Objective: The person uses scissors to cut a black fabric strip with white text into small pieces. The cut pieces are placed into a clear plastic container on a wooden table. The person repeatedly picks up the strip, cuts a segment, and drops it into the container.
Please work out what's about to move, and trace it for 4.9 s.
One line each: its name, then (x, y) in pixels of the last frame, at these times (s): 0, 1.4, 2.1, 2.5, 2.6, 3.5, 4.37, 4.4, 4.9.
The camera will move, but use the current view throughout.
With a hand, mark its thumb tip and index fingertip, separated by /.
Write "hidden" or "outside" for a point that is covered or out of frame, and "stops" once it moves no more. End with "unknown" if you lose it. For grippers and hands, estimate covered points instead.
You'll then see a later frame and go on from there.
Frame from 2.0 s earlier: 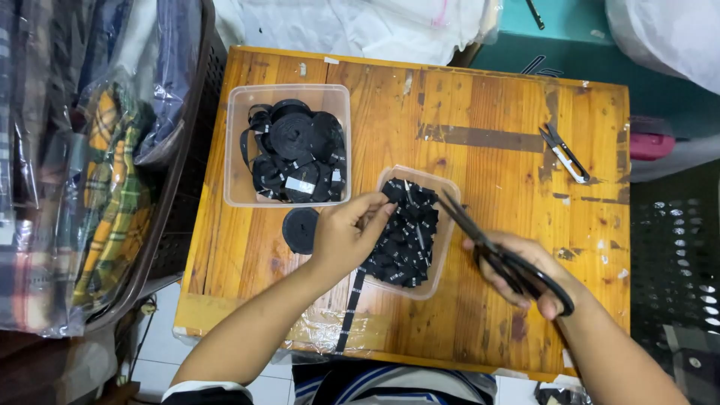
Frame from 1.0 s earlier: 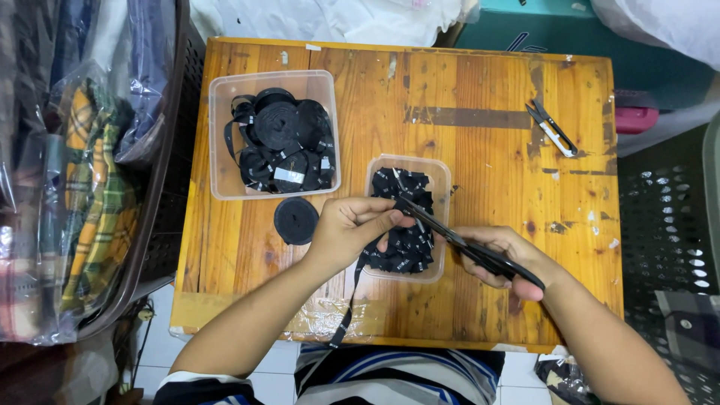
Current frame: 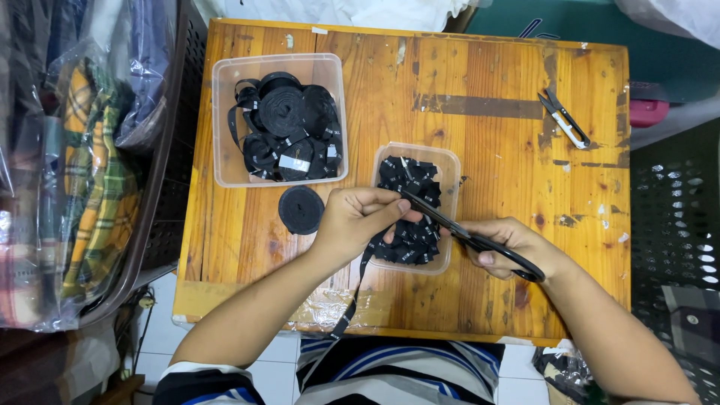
large black scissors: (469, 236) (469, 238) (468, 239) (469, 239) (468, 239) (467, 237) (461, 220) (463, 218) (491, 241)
black fabric strip with white text: (366, 256) (364, 259) (364, 260) (364, 260) (365, 260) (367, 255) (361, 265) (363, 266) (380, 228)
left hand: (407, 205)/(413, 203) (407, 209)/(413, 207) (408, 209)/(414, 209) (409, 209)/(414, 209) (408, 210)/(414, 208) (410, 205)/(413, 201) (410, 200)/(412, 192) (411, 201)/(413, 191) (409, 223)/(410, 206)
right hand: (477, 257)/(447, 227) (481, 262)/(449, 230) (477, 265)/(446, 235) (478, 266)/(447, 234) (477, 267)/(446, 233) (474, 265)/(446, 231) (478, 247)/(453, 230) (479, 246)/(456, 230) (493, 266)/(481, 257)

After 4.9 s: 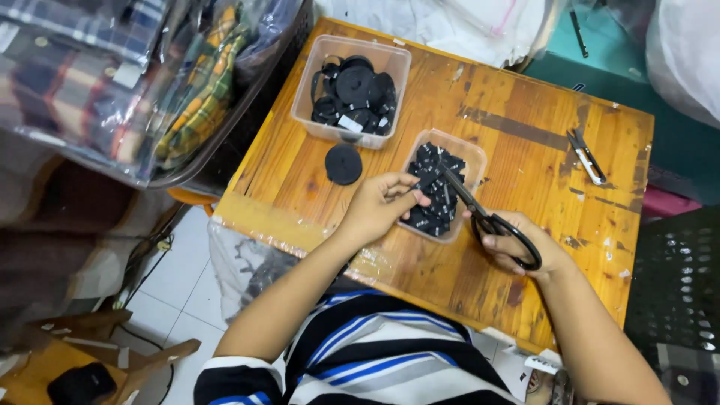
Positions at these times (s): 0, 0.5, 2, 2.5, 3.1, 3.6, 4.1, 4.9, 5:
large black scissors: (483, 218) (470, 231) (454, 258) (452, 287) (449, 289) (454, 288) (451, 286) stops
black fabric strip with white text: (396, 196) (391, 202) (408, 298) (379, 268) (376, 263) (386, 261) (390, 254) stops
left hand: (420, 194)/(424, 185) (414, 194)/(417, 188) (415, 303)/(417, 292) (377, 270)/(385, 265) (372, 264)/(381, 257) (390, 269)/(390, 255) (392, 265)/(392, 249) stops
right hand: (481, 238)/(472, 233) (469, 257)/(450, 236) (431, 288)/(436, 251) (476, 312)/(434, 299) (454, 305)/(427, 296) (453, 302)/(432, 294) (449, 301)/(432, 290) stops

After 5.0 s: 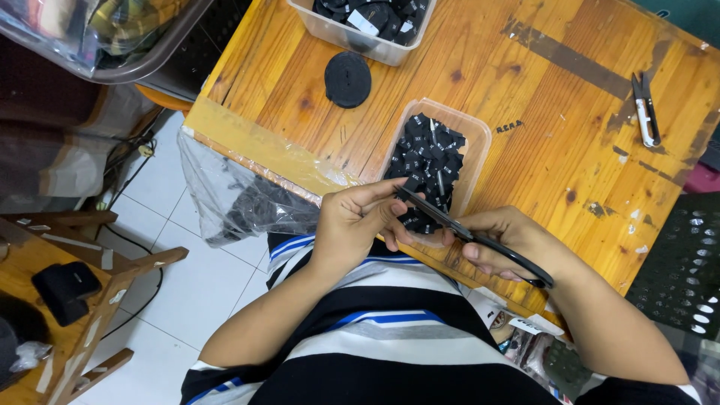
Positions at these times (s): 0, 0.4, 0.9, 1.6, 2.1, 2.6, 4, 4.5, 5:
large black scissors: (468, 234) (466, 233) (467, 235) (465, 234) (464, 234) (463, 234) (493, 218) (485, 221) (515, 194)
black fabric strip with white text: (405, 189) (405, 188) (405, 188) (404, 189) (403, 189) (403, 190) (424, 243) (441, 256) (448, 237)
left hand: (406, 202)/(409, 179) (403, 202)/(407, 180) (400, 201)/(405, 180) (398, 200)/(404, 181) (398, 203)/(405, 183) (396, 200)/(402, 182) (417, 236)/(415, 181) (453, 270)/(435, 186) (439, 255)/(446, 242)
right hand: (464, 250)/(441, 233) (463, 248)/(440, 232) (460, 249)/(439, 233) (456, 252)/(439, 238) (455, 252)/(437, 233) (453, 254)/(436, 236) (458, 251)/(462, 210) (445, 258)/(453, 219) (472, 228)/(489, 185)

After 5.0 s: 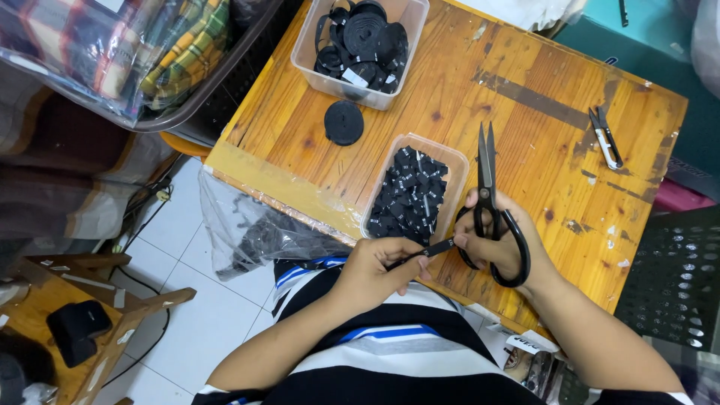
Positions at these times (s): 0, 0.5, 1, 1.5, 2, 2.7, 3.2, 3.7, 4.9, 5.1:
large black scissors: (488, 209) (464, 242) (458, 250) (457, 253) (450, 251) stops
black fabric strip with white text: (433, 250) (383, 204) (389, 208) stops
left hand: (425, 265)/(431, 254) (380, 213)/(384, 203) (388, 215)/(395, 208) (395, 220)/(400, 214) stops
right hand: (454, 241)/(466, 203) (467, 294)/(435, 246) (464, 256)/(429, 259) (463, 256)/(432, 267) (447, 254)/(433, 269) (441, 257)/(433, 269) (439, 259)/(432, 269) stops

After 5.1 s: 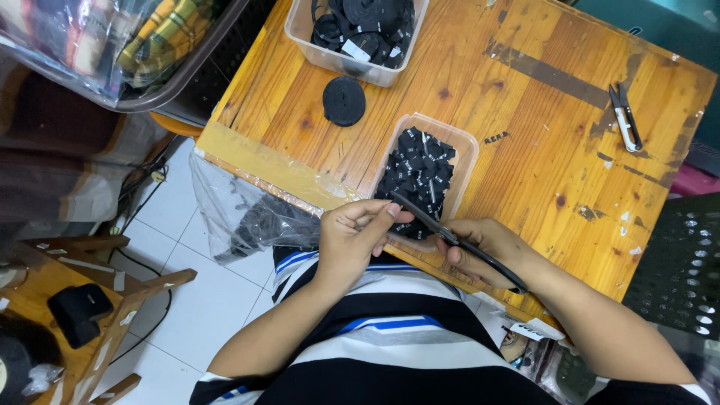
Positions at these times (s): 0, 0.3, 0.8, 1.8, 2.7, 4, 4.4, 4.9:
large black scissors: (453, 239) (477, 215) (482, 212) (487, 227) (461, 243) (452, 241) stops
black fabric strip with white text: (395, 199) (394, 227) (432, 237) (401, 205) (401, 204) (393, 204) stops
left hand: (397, 208)/(403, 201) (406, 219)/(415, 216) (435, 247)/(438, 247) (396, 217)/(406, 208) stops
right hand: (441, 250)/(438, 258) (454, 234)/(449, 205) (440, 243)/(457, 204) (475, 261)/(457, 223) (458, 256)/(436, 252) (441, 248)/(433, 257) stops

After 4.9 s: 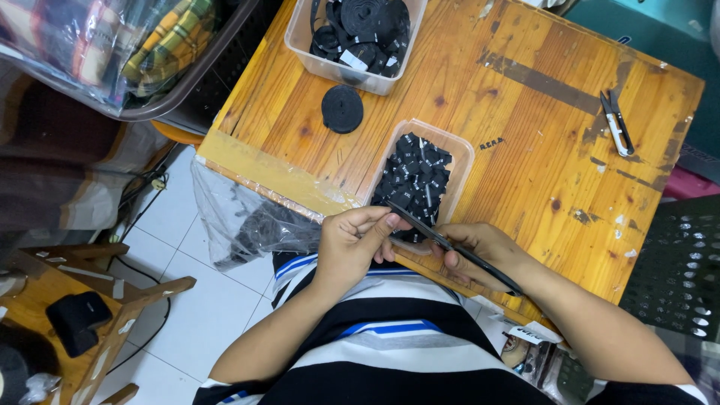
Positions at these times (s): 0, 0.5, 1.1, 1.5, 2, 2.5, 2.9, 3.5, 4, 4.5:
large black scissors: (451, 245) (451, 246) (452, 247) (452, 249) (452, 249) (481, 219) (475, 224) (477, 219) (498, 201) (499, 211)
black fabric strip with white text: (394, 209) (394, 209) (394, 211) (394, 210) (394, 210) (405, 233) (426, 244) (428, 242) (436, 233) (401, 214)
left hand: (399, 219)/(402, 212) (398, 218)/(402, 213) (398, 218)/(405, 217) (398, 218)/(405, 217) (396, 217)/(403, 216) (410, 240)/(418, 226) (427, 253)/(427, 231) (433, 253)/(434, 224) (421, 246)/(427, 239) (404, 226)/(409, 218)
right hand: (438, 256)/(432, 261) (437, 257)/(434, 265) (432, 258)/(435, 266) (431, 258)/(434, 261) (430, 259)/(435, 261) (445, 244)/(454, 211) (436, 248)/(448, 214) (436, 242)/(450, 209) (457, 226)/(473, 194) (461, 255)/(474, 202)

